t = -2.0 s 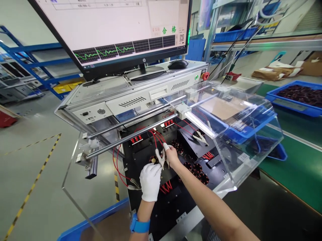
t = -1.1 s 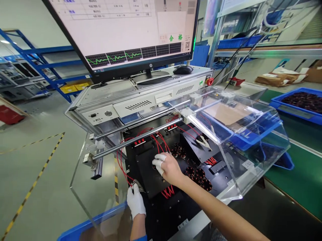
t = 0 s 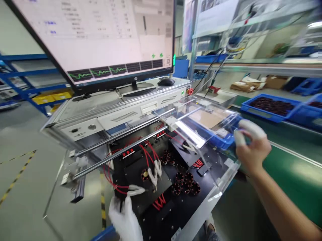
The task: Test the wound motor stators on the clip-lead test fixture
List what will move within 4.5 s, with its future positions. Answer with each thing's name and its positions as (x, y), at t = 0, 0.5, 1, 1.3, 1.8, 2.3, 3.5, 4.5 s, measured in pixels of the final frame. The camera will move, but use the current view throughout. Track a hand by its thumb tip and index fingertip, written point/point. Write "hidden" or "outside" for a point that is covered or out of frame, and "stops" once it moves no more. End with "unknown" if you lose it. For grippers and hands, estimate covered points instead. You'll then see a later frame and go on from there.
clear acrylic sliding cover: (207, 139) (187, 133) (171, 129) stops
copper-wound motor stator: hidden hidden (205, 129) (205, 129) (218, 135) hidden hidden hidden
copper-wound motor stator: hidden hidden hidden hidden (195, 182) (204, 153) (193, 139) (193, 137)
white test clip with red lead: (187, 148) (187, 148) (187, 148) (185, 147) (182, 170) stops
white test clip with red lead: hidden (190, 142) (192, 144) (195, 140) (200, 136) stops

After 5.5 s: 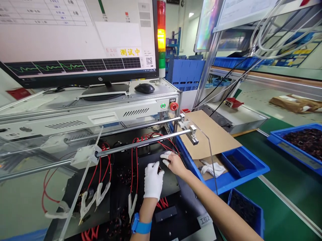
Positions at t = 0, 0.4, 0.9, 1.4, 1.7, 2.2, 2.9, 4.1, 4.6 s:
copper-wound motor stator: (160, 166) (158, 168) (157, 169) (157, 170) (159, 172) (155, 173) stops
white test clip with red lead: (181, 164) (181, 164) (181, 164) (181, 164) (181, 164) (178, 169) (174, 176) (172, 165) (167, 167)
white test clip with red lead: (183, 166) (183, 166) (183, 166) (183, 166) (183, 166) (181, 169) (179, 173) (177, 169) (174, 170)
left hand: (161, 171)/(159, 163) (160, 171)/(153, 158) (160, 171)/(147, 158) (159, 172)/(148, 159) (159, 176)/(150, 162) (150, 185)/(150, 178) (157, 180)/(159, 179) (164, 180)/(166, 179) (163, 181)/(165, 179)
right hand: (164, 161)/(160, 157) (161, 162)/(160, 163) (161, 164)/(162, 167) (157, 168)/(157, 172) (157, 168)/(156, 167) unknown

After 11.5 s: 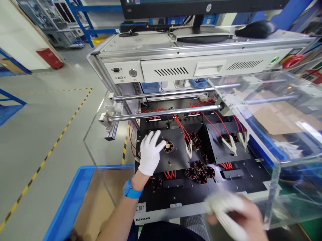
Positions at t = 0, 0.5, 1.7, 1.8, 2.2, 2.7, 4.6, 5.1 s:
left hand: (160, 148)/(165, 145) (175, 147)/(170, 138) (173, 149)/(173, 138) stops
right hand: (206, 196)/(204, 195) (175, 134)/(176, 134) (173, 136)/(174, 137) (176, 135)/(176, 135) (176, 138)/(172, 135) (176, 138)/(174, 136) (175, 148)/(175, 145) (181, 153)/(180, 157)

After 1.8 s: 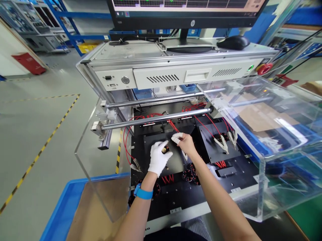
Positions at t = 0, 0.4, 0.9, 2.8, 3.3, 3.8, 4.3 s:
right hand: (172, 139)/(171, 138) (171, 141)/(168, 139) (171, 141)/(170, 140) (171, 152)/(171, 149) (177, 156)/(177, 160) (172, 157)/(174, 154) (181, 149)/(180, 148)

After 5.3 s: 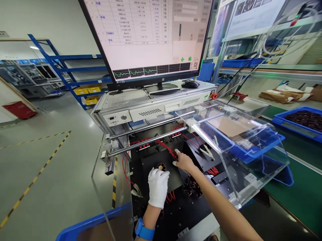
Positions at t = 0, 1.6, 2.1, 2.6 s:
white test clip with red lead: (176, 161) (167, 165) stops
left hand: (167, 175)/(170, 173) (167, 176)/(168, 174) (167, 176)/(168, 175) (160, 182)/(162, 175)
right hand: (175, 162)/(175, 154) (172, 147)/(171, 147) stops

